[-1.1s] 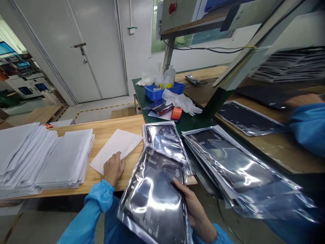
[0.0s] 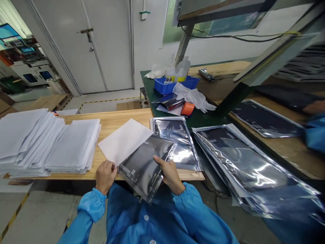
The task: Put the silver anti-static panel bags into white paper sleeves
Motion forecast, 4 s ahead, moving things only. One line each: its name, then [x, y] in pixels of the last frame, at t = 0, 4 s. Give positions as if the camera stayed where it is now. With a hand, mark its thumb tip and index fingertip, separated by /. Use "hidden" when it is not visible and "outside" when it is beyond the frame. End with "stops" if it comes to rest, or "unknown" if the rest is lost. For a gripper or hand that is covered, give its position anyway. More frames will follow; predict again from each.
silver anti-static panel bag: [145, 165] [144, 138]
white paper sleeve: [125, 142] [132, 117]
left hand: [114, 165]/[114, 169] [126, 140]/[124, 136]
right hand: [153, 155]/[155, 156] [140, 138]/[141, 140]

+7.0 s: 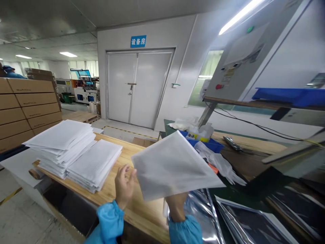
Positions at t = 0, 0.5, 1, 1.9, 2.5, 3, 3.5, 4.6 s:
white paper sleeve: hidden [168, 175] [144, 168] [107, 155] [95, 159] [98, 157] [101, 155] [101, 155]
silver anti-static panel bag: [198, 216] [198, 216] [198, 216] [198, 216] [198, 216] [198, 216] [241, 209] [202, 195]
left hand: [137, 171]/[135, 168] [141, 180]/[141, 185] [137, 188]/[136, 184] [109, 177]/[105, 176] [92, 172]/[89, 177] unknown

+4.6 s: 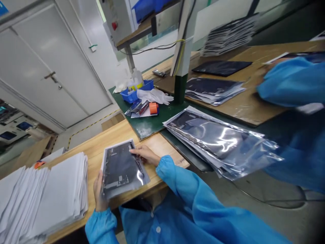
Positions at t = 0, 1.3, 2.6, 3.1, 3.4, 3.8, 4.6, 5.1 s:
silver anti-static panel bag: [122, 169] [115, 177] [158, 176] [157, 190] [150, 195] [144, 182] [140, 152] [124, 158]
white paper sleeve: hidden hidden [115, 159] [115, 154] [116, 158] [115, 162] [114, 152] [97, 150]
left hand: [102, 171]/[106, 170] [96, 190]/[98, 185] [103, 165]/[99, 161] [120, 164]/[121, 167] [118, 173]/[121, 171] [114, 181]/[117, 176] [125, 186]/[128, 188] [109, 152]/[102, 155]
right hand: [129, 150]/[135, 153] [120, 164]/[123, 159] [162, 158]/[160, 152] [160, 171]/[159, 167] [151, 168]/[150, 171] [147, 167]/[150, 164] [139, 156]/[140, 156] [128, 164]/[132, 171]

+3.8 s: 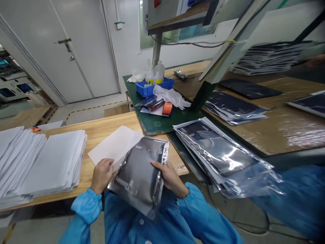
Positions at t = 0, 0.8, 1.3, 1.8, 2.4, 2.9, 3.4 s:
silver anti-static panel bag: [141, 174] [146, 145] [129, 146] [131, 150] [150, 145] [157, 149] [160, 147]
white paper sleeve: [115, 147] [119, 137] [104, 129] [104, 136] [122, 126] [140, 122] [144, 125]
left hand: [111, 165]/[115, 161] [122, 172]/[124, 175] [116, 135]/[108, 136] [103, 122]/[107, 121] [132, 145]/[133, 139] [111, 148]/[118, 149] [130, 159]/[134, 164]
right hand: [150, 161]/[151, 159] [146, 148]/[146, 148] [133, 152]/[134, 160] [133, 157]/[131, 159] [141, 149]/[143, 154] [158, 140]/[157, 139] [148, 143]/[149, 147]

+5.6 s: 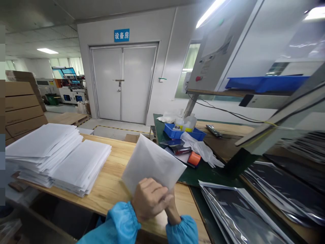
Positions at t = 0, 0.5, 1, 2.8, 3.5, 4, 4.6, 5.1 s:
white paper sleeve: [152, 167] [140, 177] [114, 177] hidden [95, 156] stops
stack of silver panel bags: [236, 217] [236, 217] [236, 217] outside [195, 218] [167, 179] [172, 178] [174, 175]
silver anti-static panel bag: [236, 215] [236, 215] [236, 215] outside [212, 206] [175, 169] [181, 169] [190, 170]
left hand: [167, 191]/[166, 188] [116, 181]/[117, 180] [93, 185]/[92, 180] [244, 222]/[239, 222] [169, 191]/[166, 190] [153, 164]/[153, 165] [158, 167]/[152, 170] [161, 162]/[157, 158]

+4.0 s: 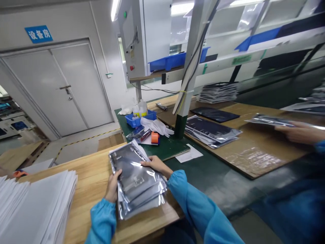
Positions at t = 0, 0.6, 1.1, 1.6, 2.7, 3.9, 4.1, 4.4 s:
stack of silver panel bags: [137, 180] [143, 172] stops
silver anti-static panel bag: [134, 171] [140, 166] [142, 166] [139, 187] outside outside outside outside
white paper sleeve: hidden hidden hidden hidden [127, 170] [100, 189] [98, 193] [101, 197]
left hand: [123, 169]/[124, 170] [129, 169]/[126, 175] [129, 164]/[124, 161] [120, 177]/[115, 167] [113, 187]/[113, 186] [102, 209]/[103, 205] [98, 215]/[103, 203] [108, 213]/[106, 210]
right hand: [139, 163]/[143, 165] [153, 161]/[157, 164] [152, 161]/[157, 164] [143, 175]/[143, 177] [201, 243]/[193, 235] [149, 234]/[151, 232] [149, 238]/[150, 234] outside

